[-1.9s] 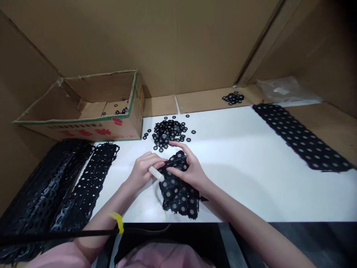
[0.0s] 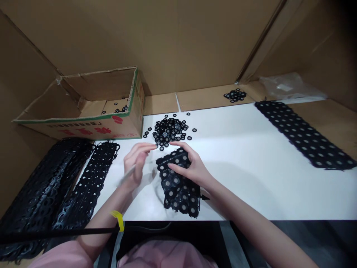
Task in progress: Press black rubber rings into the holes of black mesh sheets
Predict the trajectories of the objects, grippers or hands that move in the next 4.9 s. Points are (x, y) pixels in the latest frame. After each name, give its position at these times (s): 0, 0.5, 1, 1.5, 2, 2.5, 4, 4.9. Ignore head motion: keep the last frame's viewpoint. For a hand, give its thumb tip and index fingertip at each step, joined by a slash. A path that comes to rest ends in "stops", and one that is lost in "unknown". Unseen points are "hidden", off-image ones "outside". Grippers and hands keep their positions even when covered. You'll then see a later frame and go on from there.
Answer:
white pen-shaped tool: (131, 172) (137, 176) (142, 178) (147, 182) (127, 171) (156, 175) (145, 162) (133, 164)
left hand: (144, 154)/(157, 152) (150, 166)/(160, 170) (158, 167)/(163, 170) (165, 169)/(166, 173) (131, 157)/(153, 164) (164, 163)/(168, 158) (156, 151)/(155, 160) (148, 149)/(152, 153)
right hand: (171, 164)/(170, 145) (170, 165)/(168, 149) (171, 165)/(167, 151) stops

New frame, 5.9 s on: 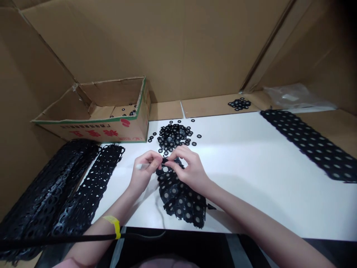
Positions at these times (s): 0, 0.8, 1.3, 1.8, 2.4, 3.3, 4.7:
white pen-shaped tool: (143, 166) (154, 187) (148, 192) (149, 190) (153, 194) (154, 189) (131, 190)
small black rubber ring: (164, 160) (169, 164) (171, 169) (171, 170) (171, 170) (171, 168) (172, 171)
left hand: (162, 158)/(161, 163) (165, 166)/(166, 163) (165, 168)/(165, 164) (169, 171)/(169, 165) (168, 170)/(171, 167) (170, 171)/(168, 168) (144, 172)/(161, 180)
right hand: (167, 161)/(172, 167) (171, 168)/(167, 161) (170, 173)/(172, 167) (172, 172)/(171, 167) (172, 169)/(173, 168) (171, 172)/(168, 165) (171, 173)/(170, 169)

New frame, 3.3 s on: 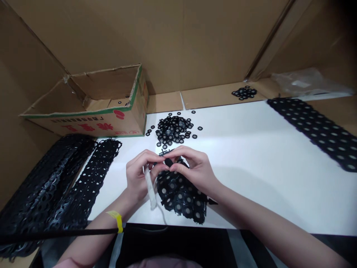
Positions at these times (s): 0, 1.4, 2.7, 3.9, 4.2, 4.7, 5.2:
white pen-shaped tool: (150, 185) (123, 186) (126, 180) (123, 169) (122, 168) (123, 164) (124, 160)
small black rubber ring: (168, 162) (169, 166) (169, 173) (172, 159) (183, 135) (241, 109) (243, 96)
left hand: (167, 165)/(164, 162) (137, 167)/(157, 176) (147, 161)/(154, 183) (133, 149)/(142, 175) (133, 149)/(143, 171) (135, 145)/(145, 165) (136, 144)/(144, 162)
right hand: (168, 166)/(165, 159) (169, 167)/(168, 163) (168, 175)/(167, 172) (171, 162)/(171, 157) (185, 137)/(182, 133) (239, 108)/(242, 105) (244, 92)/(246, 92)

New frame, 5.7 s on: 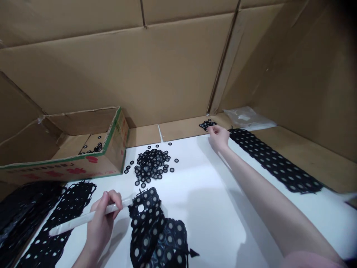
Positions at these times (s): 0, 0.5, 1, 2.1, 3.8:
white pen-shaped tool: (92, 216) (86, 236) (98, 230) (123, 233) hidden
black dotted mesh sheet: (155, 234) (152, 241) (150, 240) (180, 213) (170, 213)
long black dotted mesh sheet: (272, 160) (272, 160) (272, 160) (272, 160) (260, 152)
left hand: (107, 192)/(118, 210) (88, 218)/(124, 206) (122, 202)/(130, 198) (133, 227)/(140, 216) unknown
right hand: (208, 128)/(205, 130) (150, 217)/(161, 215) (143, 252)/(151, 219) (216, 168)/(217, 162) (272, 146)/(267, 147)

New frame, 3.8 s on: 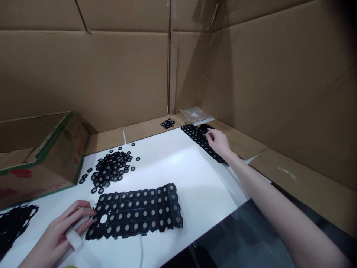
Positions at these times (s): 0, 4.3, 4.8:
right hand: (208, 134)/(206, 136) (228, 143)/(222, 137) (221, 146)/(215, 144)

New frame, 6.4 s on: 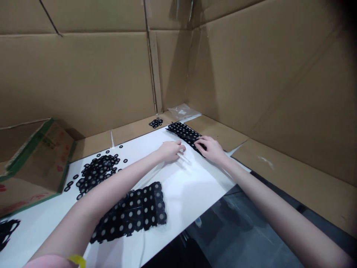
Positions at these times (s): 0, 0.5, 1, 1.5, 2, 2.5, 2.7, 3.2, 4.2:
white pen-shaped tool: (183, 157) (118, 175) (82, 216) (61, 220) (59, 235) (58, 233) outside outside outside
black dotted mesh sheet: (127, 213) (127, 213) (123, 218) (108, 216) (105, 214) (107, 221) (108, 222) (113, 219) (114, 220)
long black dotted mesh sheet: (188, 136) (186, 144) stops
left hand: (179, 154)/(184, 152) (119, 173)/(125, 172) (83, 220)/(83, 214) (70, 213)/(73, 212) (71, 231)/(74, 222) (72, 227)/(74, 225) (20, 230)/(49, 224) (51, 254)/(63, 263) (56, 255)/(67, 267)
right hand: (196, 145)/(194, 146) (155, 173)/(157, 172) (137, 207)/(142, 188) (100, 208)/(104, 190) (75, 223)/(89, 211) (76, 244)/(90, 223) (77, 242)/(87, 227) (83, 237)/(88, 228) (84, 240)/(86, 232)

